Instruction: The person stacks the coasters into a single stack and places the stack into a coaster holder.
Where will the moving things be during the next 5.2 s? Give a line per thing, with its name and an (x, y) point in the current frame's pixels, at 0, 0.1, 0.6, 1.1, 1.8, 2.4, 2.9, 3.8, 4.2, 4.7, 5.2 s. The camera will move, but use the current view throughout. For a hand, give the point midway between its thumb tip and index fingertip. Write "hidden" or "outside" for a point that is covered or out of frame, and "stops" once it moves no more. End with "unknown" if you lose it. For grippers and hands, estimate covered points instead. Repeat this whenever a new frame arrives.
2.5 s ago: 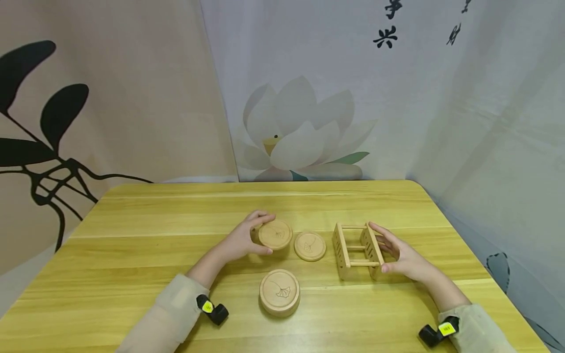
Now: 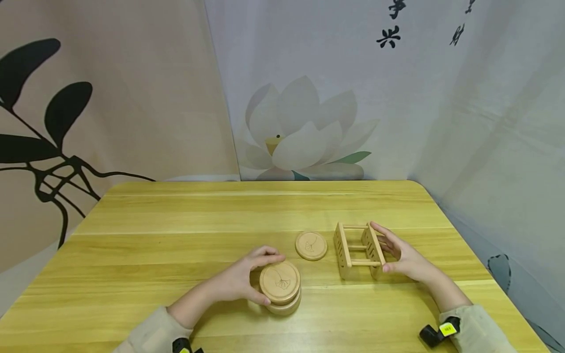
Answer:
left hand: (273, 279) (273, 280) (274, 283) (274, 285) (268, 267) (269, 244) (281, 235) (302, 240) (304, 243) stops

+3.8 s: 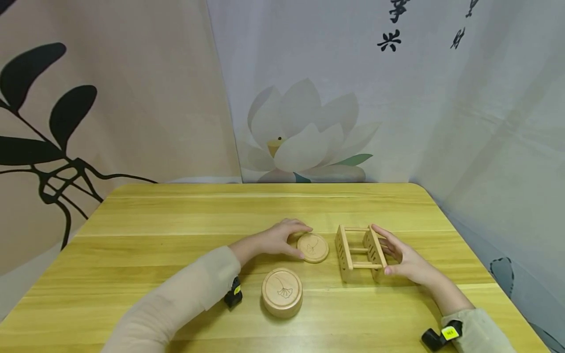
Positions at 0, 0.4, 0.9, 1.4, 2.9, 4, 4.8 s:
round wooden coaster: (313, 248) (313, 248) (312, 248) (311, 248) (307, 239) (300, 233) (293, 240)
left hand: (303, 242) (306, 245) (306, 246) (306, 247) (301, 237) (295, 232) (287, 239)

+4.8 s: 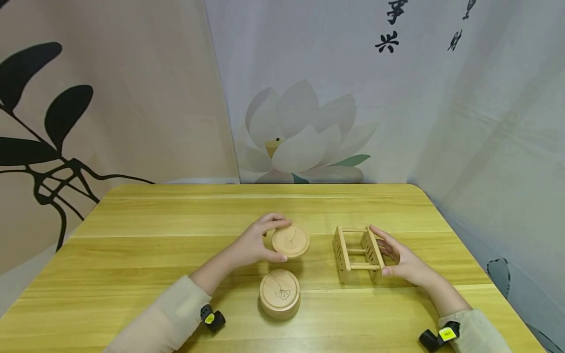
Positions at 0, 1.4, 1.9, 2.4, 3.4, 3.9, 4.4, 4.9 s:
round wooden coaster: (290, 241) (279, 272) (279, 283) stops
left hand: (284, 240) (273, 272) (272, 281) (273, 287) (273, 286) (269, 280) (264, 277) (261, 281)

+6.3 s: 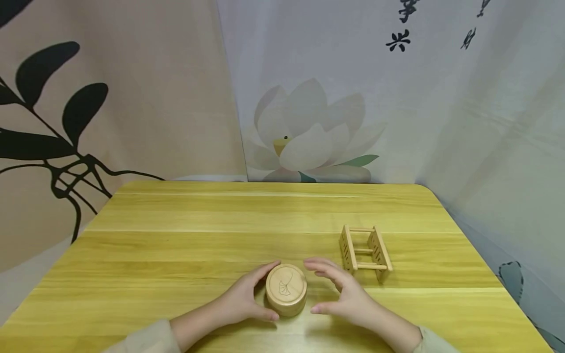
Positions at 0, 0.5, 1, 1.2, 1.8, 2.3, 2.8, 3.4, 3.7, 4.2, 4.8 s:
right hand: (303, 285) (292, 286) (287, 285) stops

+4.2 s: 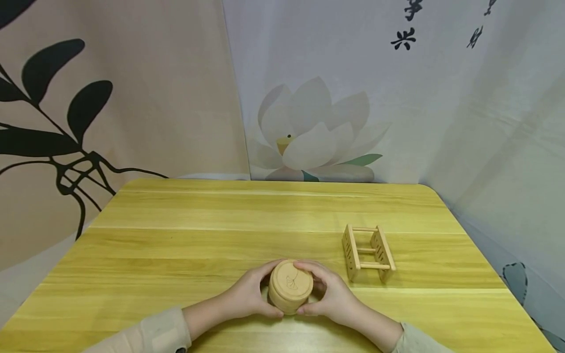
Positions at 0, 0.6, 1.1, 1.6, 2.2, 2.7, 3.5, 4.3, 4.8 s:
round wooden coaster: (292, 279) (295, 277) (297, 275) (300, 271) (307, 270) (311, 268) hidden hidden hidden
stack of wooden coasters: (290, 287) (292, 285) (293, 282) (296, 279) (299, 275) (302, 273) (306, 270) (313, 269) (317, 267)
left hand: (282, 286) (282, 283) (282, 280) (283, 276) (286, 270) (289, 265) (295, 266) (299, 261) (303, 256)
right hand: (290, 286) (291, 284) (293, 281) (296, 279) (300, 275) (301, 273) (303, 273) (308, 271) (311, 269)

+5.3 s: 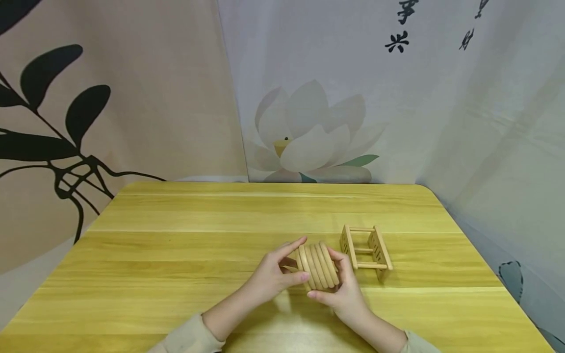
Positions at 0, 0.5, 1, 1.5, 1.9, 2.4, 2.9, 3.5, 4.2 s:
stack of wooden coasters: (317, 267) (318, 267) (320, 269) (322, 271) (323, 271) (324, 271) (328, 270) (336, 263) (344, 256)
left hand: (303, 255) (306, 256) (309, 257) (311, 259) (312, 259) (313, 260) (316, 259) (327, 254) (335, 247)
right hand: (311, 270) (311, 269) (313, 270) (317, 267) (315, 269) (316, 270) (319, 270) (327, 262) (335, 255)

